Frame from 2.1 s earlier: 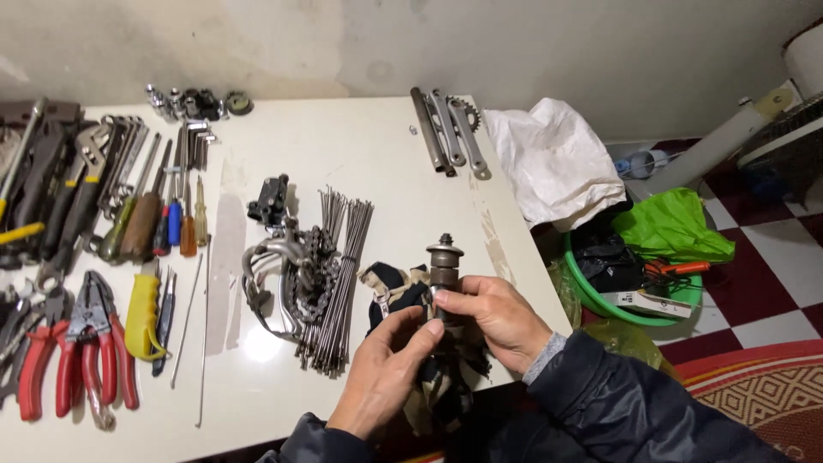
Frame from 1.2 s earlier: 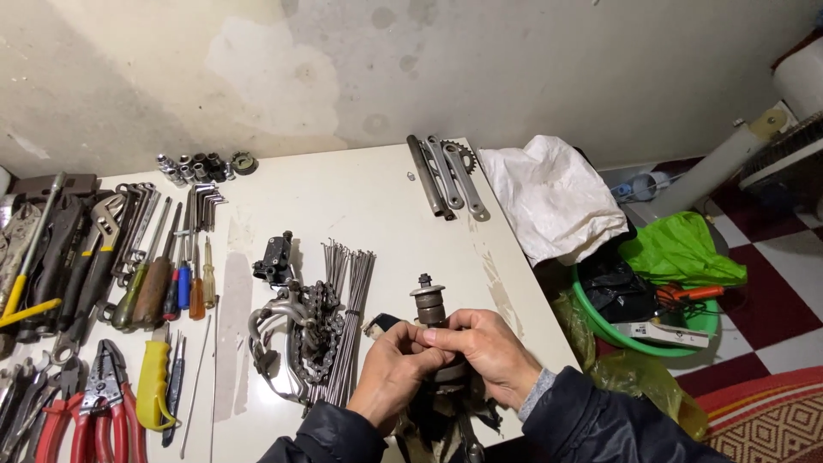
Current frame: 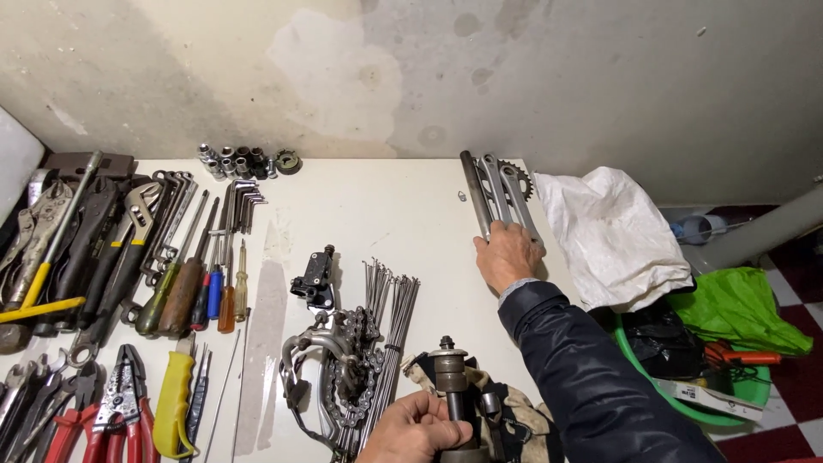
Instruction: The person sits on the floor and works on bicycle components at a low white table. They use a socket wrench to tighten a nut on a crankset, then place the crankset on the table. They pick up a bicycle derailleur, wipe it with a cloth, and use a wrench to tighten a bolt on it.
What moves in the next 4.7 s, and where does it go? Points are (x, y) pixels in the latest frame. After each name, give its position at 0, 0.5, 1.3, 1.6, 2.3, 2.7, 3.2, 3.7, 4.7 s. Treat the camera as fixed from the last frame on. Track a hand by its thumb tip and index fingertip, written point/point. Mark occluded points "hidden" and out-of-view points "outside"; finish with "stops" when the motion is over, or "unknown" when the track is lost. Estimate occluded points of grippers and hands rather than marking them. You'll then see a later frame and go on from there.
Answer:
right hand: (477, 239)/(493, 236) (475, 233)/(490, 228) (475, 234)/(483, 230) (471, 236)/(481, 235) (472, 235)/(481, 227) (468, 240)/(480, 233) (510, 230)/(537, 218) (519, 216)/(525, 199) (497, 217)/(516, 206)

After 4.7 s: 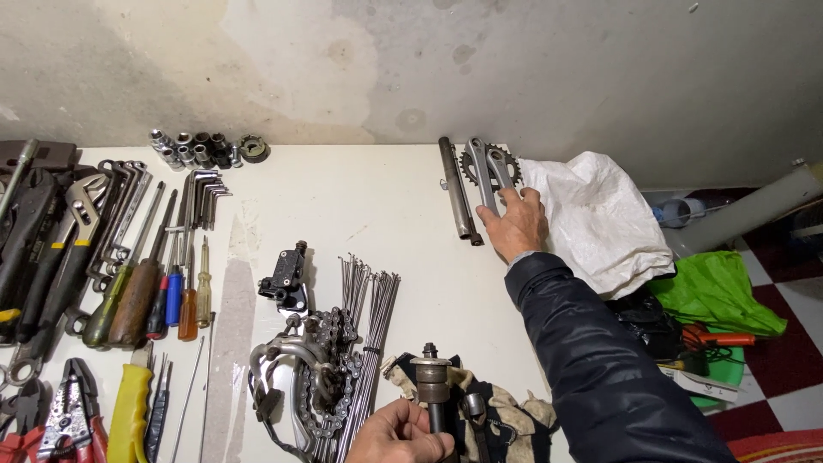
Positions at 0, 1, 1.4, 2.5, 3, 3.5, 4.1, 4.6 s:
dark steel bottom bracket spindle: (436, 415) (437, 420) (437, 419) (437, 419) (438, 421) (440, 423) (420, 408) (424, 415)
silver crank with chainring: (503, 180) (504, 178) (504, 178) (501, 175) (502, 175) (502, 176) (477, 193) (477, 193)
right hand: (480, 208)/(499, 195) (491, 197)/(519, 177) (492, 193)/(515, 176) (483, 194)/(495, 200) (482, 190)/(504, 195) (482, 189)/(500, 194) (428, 370)/(414, 375) (414, 406)/(409, 412)

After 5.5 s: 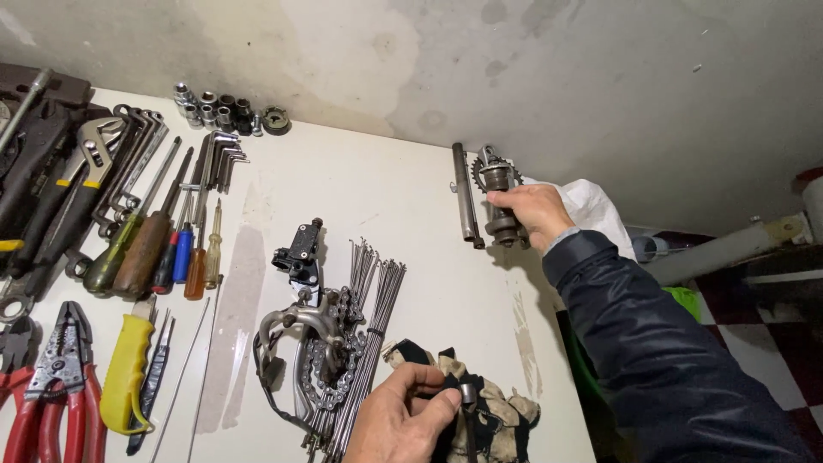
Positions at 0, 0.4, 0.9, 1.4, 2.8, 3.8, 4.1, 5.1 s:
dark steel bottom bracket spindle: (500, 201) (492, 187) (476, 217) (441, 347) (424, 350) stops
plain silver crank arm: (495, 184) (495, 184) (495, 184) (495, 184) (495, 180) (515, 168) (539, 188) (521, 188)
left hand: (454, 392)/(449, 387) (455, 391)/(449, 393) (440, 376)/(430, 370) (438, 371)/(431, 357) (423, 369)/(424, 350) (427, 378)/(425, 359) (425, 379)/(424, 362) unknown
right hand: (485, 194)/(496, 201) (481, 178)/(498, 181) (464, 212)/(473, 211) (432, 356)/(431, 342) (487, 213)/(493, 218) (510, 195)/(512, 183) (534, 210)/(541, 198) (526, 214)/(524, 199)

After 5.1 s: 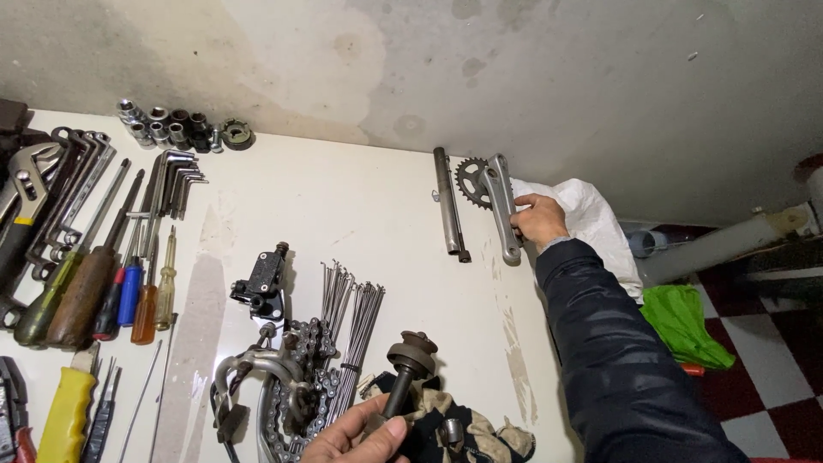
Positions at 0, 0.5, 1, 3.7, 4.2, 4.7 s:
dark steel bottom bracket spindle: (398, 394) (396, 394) (376, 374) (473, 179) (475, 178) (481, 182)
right hand: (514, 222)/(511, 205) (511, 218)/(510, 205) (448, 319)/(437, 326) (469, 169)/(474, 180) (469, 180)/(478, 181) (468, 237)/(475, 226)

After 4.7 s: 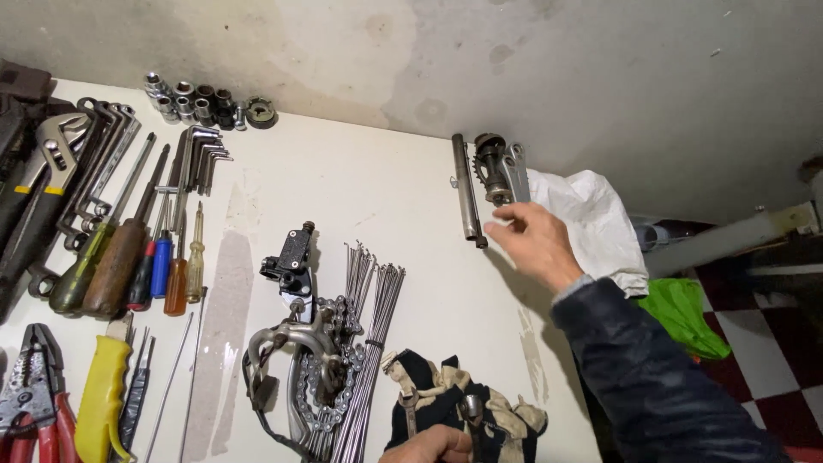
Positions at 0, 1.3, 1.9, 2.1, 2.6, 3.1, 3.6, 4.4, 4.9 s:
double-ended socket wrench: (473, 444) (473, 444) (473, 444) (473, 444) (473, 444) (470, 443) (481, 448) (567, 399) (555, 398)
black and beige cloth: (463, 412) (459, 459) outside outside outside outside stops
silver brake caliper: (287, 343) (287, 343) (287, 343) (287, 343) (307, 332) (303, 329) (264, 332) (267, 338) (296, 358)
left hand: outside/(484, 443) outside outside (391, 408)/(377, 390) (263, 358)/(285, 312) (275, 340)/(283, 334) (235, 340)/(238, 327) (239, 365)/(234, 359) (282, 397)/(272, 376)
right hand: (489, 225)/(495, 215) (517, 453)/(510, 434) outside/(497, 416) outside/(497, 415) outside/(502, 410) outside outside (567, 396)/(564, 415) (547, 389)/(562, 400)

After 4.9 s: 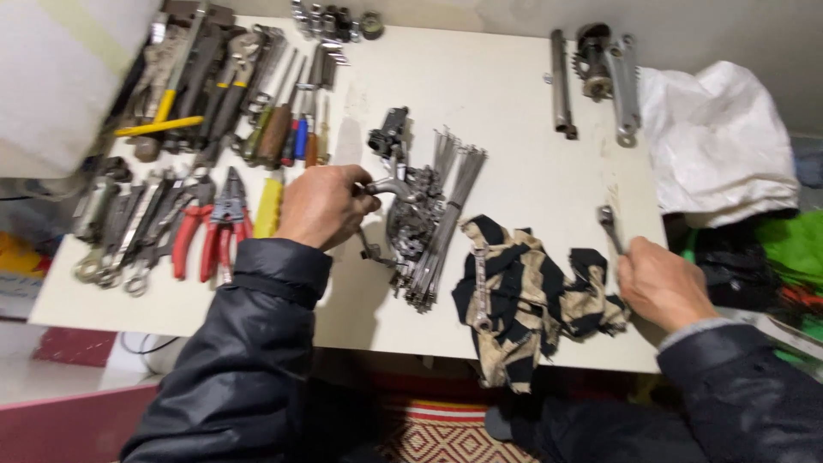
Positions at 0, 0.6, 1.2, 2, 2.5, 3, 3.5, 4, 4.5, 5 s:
silver combination wrench: (481, 284) (481, 284) (481, 284) (488, 288) (491, 286) (558, 241) (600, 286) (605, 298) (605, 298) hidden
black and beige cloth: (525, 296) (522, 296) (527, 294) (521, 294) (521, 294) (521, 294) (521, 294) (519, 299) (535, 278) (543, 286)
silver brake caliper: (388, 190) (425, 191) (428, 203) (420, 197) (423, 201) (440, 203) (485, 214) (503, 221) (504, 226) (511, 247)
left hand: (376, 200)/(371, 189) (409, 200)/(404, 186) (425, 210)/(413, 191) (420, 202)/(408, 183) (421, 210)/(407, 187) (443, 216)/(429, 194) (485, 220)/(472, 200) (497, 228)/(486, 207) (506, 232)/(493, 212) (519, 239)/(498, 223)
right hand: (620, 256)/(638, 272) (575, 275)/(593, 259) (577, 263)/(574, 249) (482, 292)/(501, 290) (487, 285)/(497, 286) (552, 230)/(552, 240) (601, 285)/(608, 292) (521, 321)/(535, 282) (588, 260)/(573, 231) (546, 261)/(579, 246)

